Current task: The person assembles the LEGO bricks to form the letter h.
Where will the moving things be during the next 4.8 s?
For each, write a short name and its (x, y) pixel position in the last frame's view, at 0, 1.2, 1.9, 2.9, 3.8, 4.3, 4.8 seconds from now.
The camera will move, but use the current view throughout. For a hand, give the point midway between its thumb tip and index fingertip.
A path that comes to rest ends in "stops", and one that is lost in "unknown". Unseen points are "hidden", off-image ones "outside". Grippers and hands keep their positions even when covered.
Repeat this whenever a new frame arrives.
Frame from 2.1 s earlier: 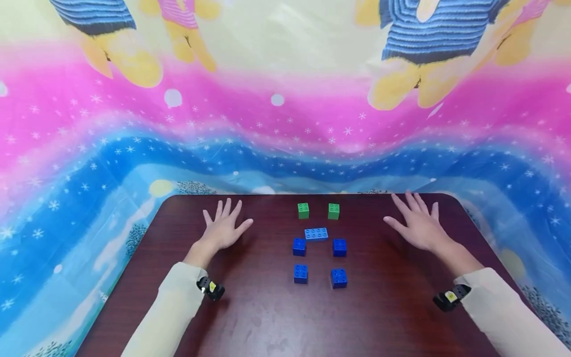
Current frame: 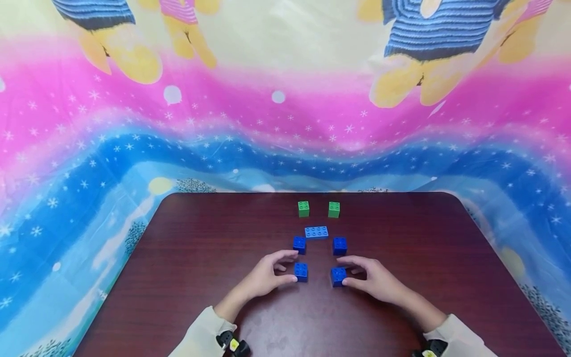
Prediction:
dark blue square brick: (301, 272) (303, 272) (309, 271) (318, 275) stops
dark blue square brick: (339, 277) (338, 274) (338, 266) (327, 264) (323, 267) stops
left hand: (300, 266) (305, 272) (311, 271) (322, 276) stops
right hand: (343, 272) (341, 272) (341, 263) (330, 263) (325, 265) stops

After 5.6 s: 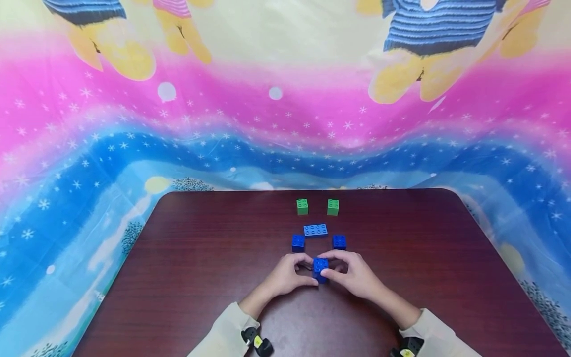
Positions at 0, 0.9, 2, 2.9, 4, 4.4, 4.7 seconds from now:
dark blue square brick: (320, 278) (320, 278) (320, 279) (315, 280) (283, 276) (272, 274) (264, 271)
dark blue square brick: (320, 267) (320, 266) (320, 267) (315, 269) (282, 265) (271, 262) (262, 260)
left hand: (322, 276) (322, 275) (322, 276) (315, 279) (284, 274) (273, 272) (263, 268)
right hand: (322, 266) (321, 267) (322, 266) (341, 248) (347, 238) (344, 241) (344, 243)

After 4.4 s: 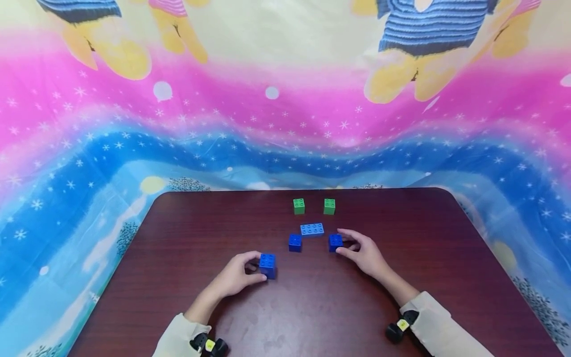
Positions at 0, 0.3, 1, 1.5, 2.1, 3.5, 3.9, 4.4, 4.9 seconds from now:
dark blue square brick: (269, 273) (261, 270) stops
dark blue square brick: (268, 262) (259, 259) stops
left hand: (270, 271) (260, 267) (256, 260) (252, 242) (274, 241) (293, 241) (293, 241) (297, 242) (305, 248)

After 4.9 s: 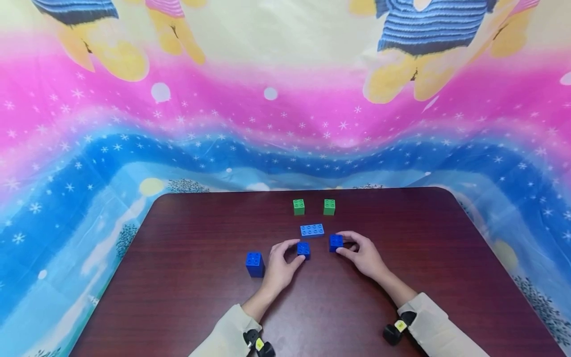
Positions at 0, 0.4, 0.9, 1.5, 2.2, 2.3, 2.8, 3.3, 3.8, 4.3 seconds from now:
dark blue square brick: (303, 250) (314, 261) (318, 267) (319, 270) (319, 270) (319, 270) (317, 272) stops
dark blue square brick: (335, 243) (336, 243) (337, 245) (340, 247) (332, 256) (330, 257) (325, 262) stops
left hand: (305, 249) (315, 261) (320, 269) stops
right hand: (340, 243) (340, 242) (342, 243) (345, 246) (336, 256) (334, 257) (328, 263) (325, 263) stops

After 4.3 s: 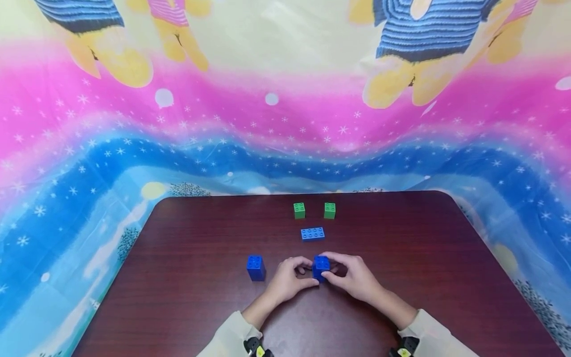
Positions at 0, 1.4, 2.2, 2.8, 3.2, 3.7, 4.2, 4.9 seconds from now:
left hand: (319, 275) (319, 275) (319, 275) (318, 274) (318, 274) (310, 277) (299, 278) (262, 263)

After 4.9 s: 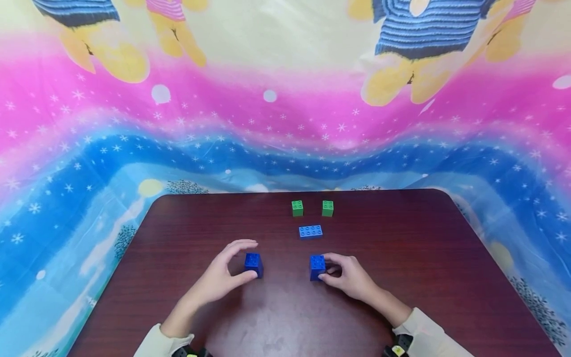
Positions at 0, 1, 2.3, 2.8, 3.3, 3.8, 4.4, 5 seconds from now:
dark blue square brick: (255, 272) (257, 273) (276, 276) (278, 278) stops
dark blue square brick: (253, 262) (255, 262) (275, 265) (276, 267) stops
left hand: (260, 261) (257, 268) (276, 271) (277, 275) stops
right hand: (320, 269) (318, 269) (311, 272) (311, 276) (311, 277) (313, 277) (330, 248) (325, 232)

